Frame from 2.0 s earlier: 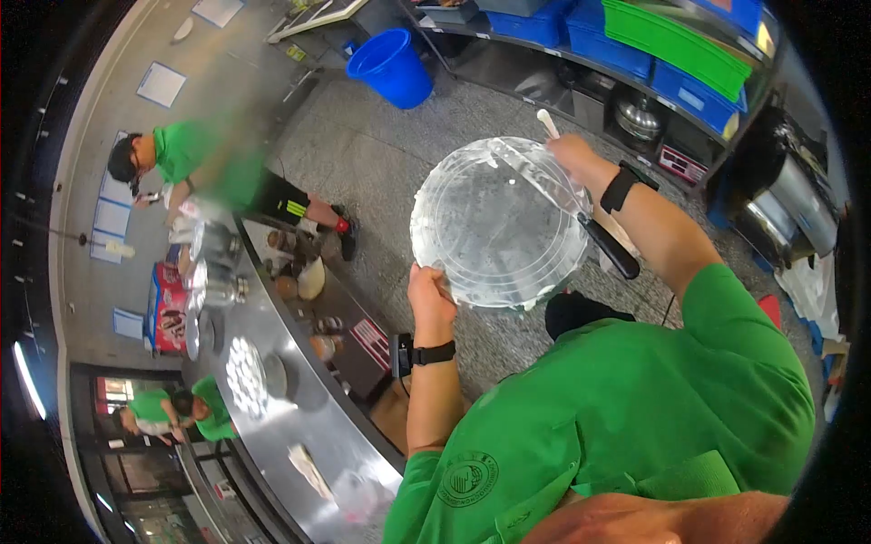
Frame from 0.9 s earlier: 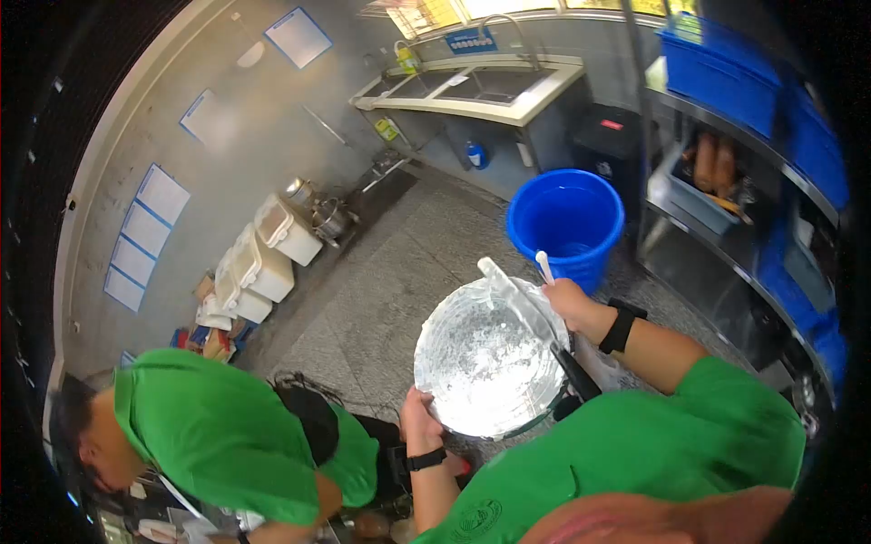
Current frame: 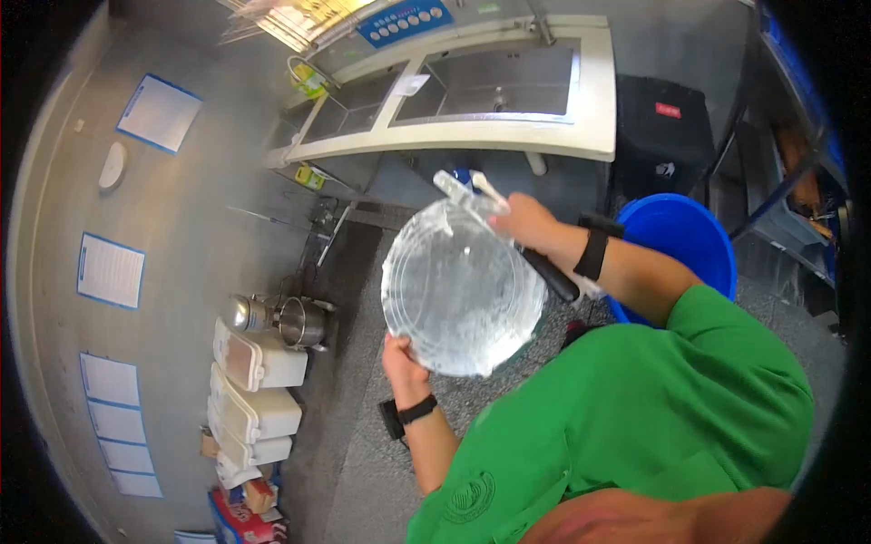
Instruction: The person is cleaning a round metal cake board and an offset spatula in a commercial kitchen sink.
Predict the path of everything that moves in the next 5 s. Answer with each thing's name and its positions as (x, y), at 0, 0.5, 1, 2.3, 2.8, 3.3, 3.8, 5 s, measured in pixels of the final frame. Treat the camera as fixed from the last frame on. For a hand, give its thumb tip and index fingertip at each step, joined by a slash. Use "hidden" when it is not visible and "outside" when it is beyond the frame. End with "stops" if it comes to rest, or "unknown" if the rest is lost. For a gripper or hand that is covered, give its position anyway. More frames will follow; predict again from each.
round metal cake board: (463, 288) (430, 210) (407, 226) (443, 186) stops
black-handled offset spatula: (514, 241) (493, 178) (472, 212) (461, 192) stops
translucent pink piping bag: (501, 204) (519, 197) (468, 173) (488, 150) (489, 71) (434, 73) (378, 79) (396, 136)
metal faucet lever: (528, 26) (528, 26) (528, 26) (528, 26) (529, 67) (542, 71) (524, 62) (524, 62)
left hand: (405, 334)/(402, 310) (355, 230)/(366, 214) (323, 228)/(343, 222) (380, 177)/(394, 183) (327, 181)/(339, 178) (300, 207)/(309, 200) (299, 205)/(307, 197) (388, 185)/(404, 177)
right hand: (492, 209)/(506, 209) (468, 151)/(489, 158) (457, 176)/(477, 187) (491, 164)/(496, 153) (482, 73)/(495, 69) (489, 62)/(489, 48) (365, 80)/(384, 96) (416, 62)/(404, 71)

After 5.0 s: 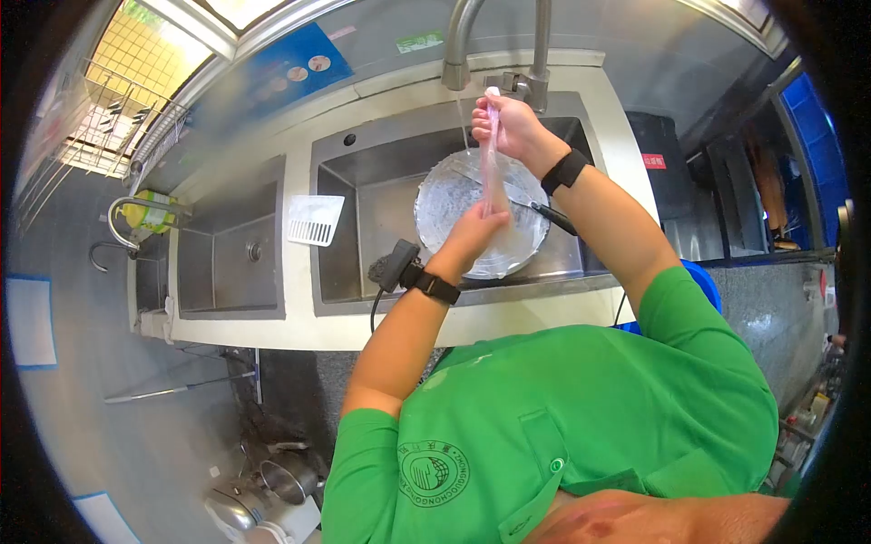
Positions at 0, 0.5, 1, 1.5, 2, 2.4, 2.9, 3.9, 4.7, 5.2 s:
translucent pink piping bag: (493, 163) (428, 168) (436, 135) (437, 112) (457, 114) (489, 122) (503, 121) (466, 123) (429, 133) (413, 141)
left hand: (509, 211)/(506, 202) (410, 144)/(421, 137) (429, 125)/(422, 122) (378, 90)/(400, 85) (412, 90)/(436, 88) (445, 96)/(467, 92) (452, 89)/(478, 94) (434, 101)/(443, 94) (372, 103)/(397, 104) (341, 128)/(359, 126)
right hand: (485, 90)/(481, 100) (504, 148)/(501, 146) (448, 105)/(440, 109) (492, 90)/(476, 100) (514, 89)/(493, 93) (539, 97)/(517, 99) (552, 97)/(532, 98) (493, 79)/(479, 79) (467, 96)/(448, 105) (465, 106)/(455, 103)

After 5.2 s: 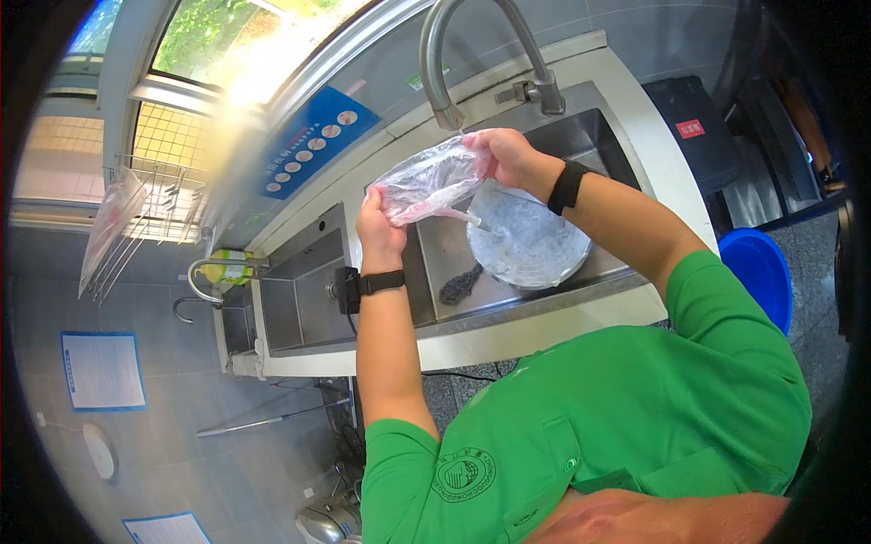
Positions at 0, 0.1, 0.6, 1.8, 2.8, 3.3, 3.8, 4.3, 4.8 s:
translucent pink piping bag: (433, 181) (430, 181) (439, 165) (494, 151) (487, 132) (469, 139) (460, 162) (455, 153) (461, 163)
left hand: (367, 183)/(383, 178) (363, 179)/(378, 171) (385, 148)/(402, 148) (450, 120)/(457, 102) (461, 132)/(467, 110) (438, 129)/(447, 119) (440, 148)/(438, 135) (436, 157)/(446, 153) (428, 146)/(442, 139)
right hand: (470, 137)/(461, 136) (465, 141)/(456, 139) (469, 122)/(460, 123) (497, 99)/(487, 111) (486, 113)/(478, 115) (481, 114)/(481, 115) (467, 129)/(462, 135) (470, 119)/(462, 114) (475, 141)/(466, 136)

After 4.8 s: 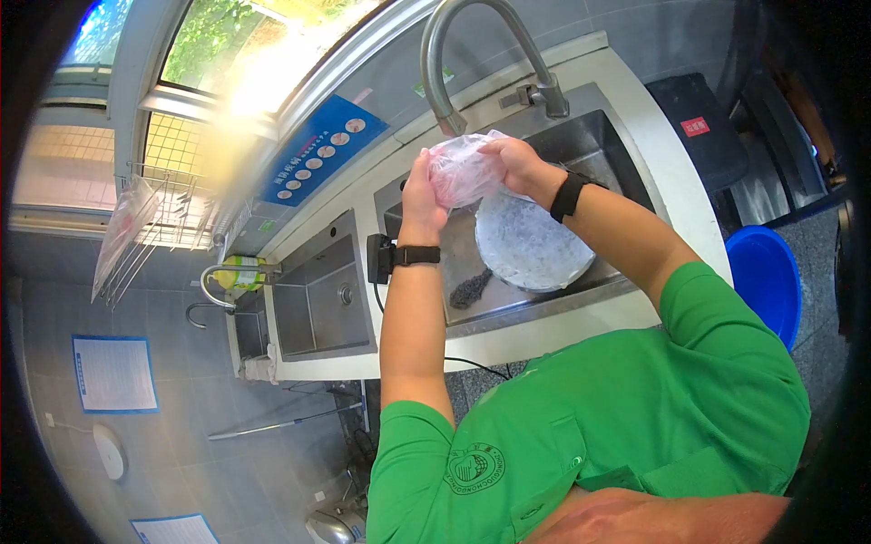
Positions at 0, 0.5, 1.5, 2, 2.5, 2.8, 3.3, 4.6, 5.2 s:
translucent pink piping bag: (464, 169) (467, 170) (468, 159) (478, 151) (481, 151) (484, 135) (462, 151) (485, 158) (479, 150)
left hand: (431, 152)/(445, 145) (435, 158)/(439, 145) (451, 147)/(456, 135) (464, 148)/(468, 138) (461, 136)/(471, 127) (474, 137)/(479, 125) (429, 135)/(448, 127) (462, 141)/(480, 138) (459, 131)/(479, 127)
right hand: (478, 147)/(469, 142) (490, 154)/(483, 140) (480, 143)/(469, 134) (478, 131)/(471, 126) (484, 142)/(478, 140) (479, 122)/(471, 121) (461, 141)/(453, 133) (487, 126)/(476, 131) (475, 153)/(465, 151)

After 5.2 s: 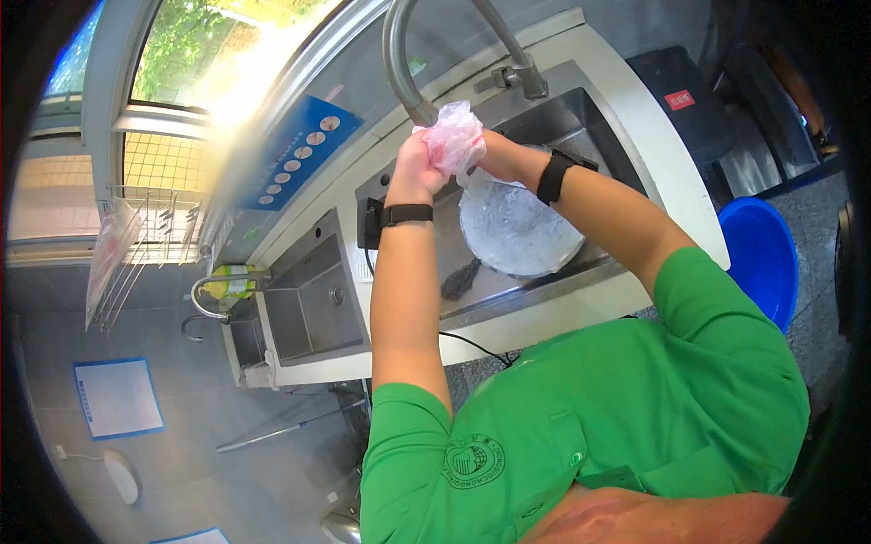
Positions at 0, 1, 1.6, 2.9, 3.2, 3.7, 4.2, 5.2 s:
translucent pink piping bag: (455, 139) (464, 142) (463, 128) (460, 164) (469, 157) stops
left hand: (433, 121)/(453, 115) (434, 119)/(449, 112) (441, 130)/(446, 127) (444, 144)/(449, 139) (451, 139)/(459, 133) (455, 152)/(455, 144) (451, 148)/(460, 133) (459, 152)/(460, 144)
right hand: (450, 143)/(440, 141) (484, 182)/(481, 184) (489, 82)/(463, 106) (469, 148)/(454, 143) (474, 145)/(466, 140) (470, 143)/(454, 136) (475, 142)/(472, 142) (476, 143)/(470, 143)

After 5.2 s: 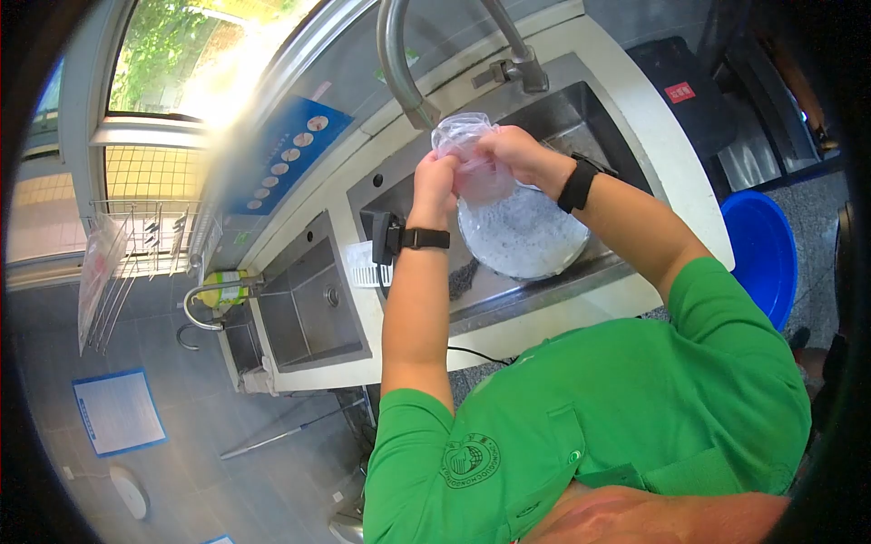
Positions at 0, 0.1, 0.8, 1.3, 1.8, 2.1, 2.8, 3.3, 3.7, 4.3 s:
translucent pink piping bag: (474, 158) (475, 157) (480, 164) (481, 163) (471, 171) (468, 170) (471, 153) (468, 140) (470, 137) (473, 143)
left hand: (459, 154)/(460, 144) (460, 155)/(462, 140) (464, 149)/(473, 140) (457, 161)/(465, 146) (445, 167)/(464, 148) (445, 165)/(464, 151) (458, 140)/(463, 130) (454, 134)/(456, 121) (453, 132)/(459, 119) (453, 141)/(461, 128)
right hand: (478, 144)/(471, 144) (481, 144)/(474, 144) (481, 148)/(467, 144) (478, 151)/(465, 148) (469, 158)/(459, 155) (464, 160)/(458, 153) (461, 136)/(460, 134) (461, 127)/(459, 119) (469, 126)/(460, 116) (474, 134)/(462, 125)

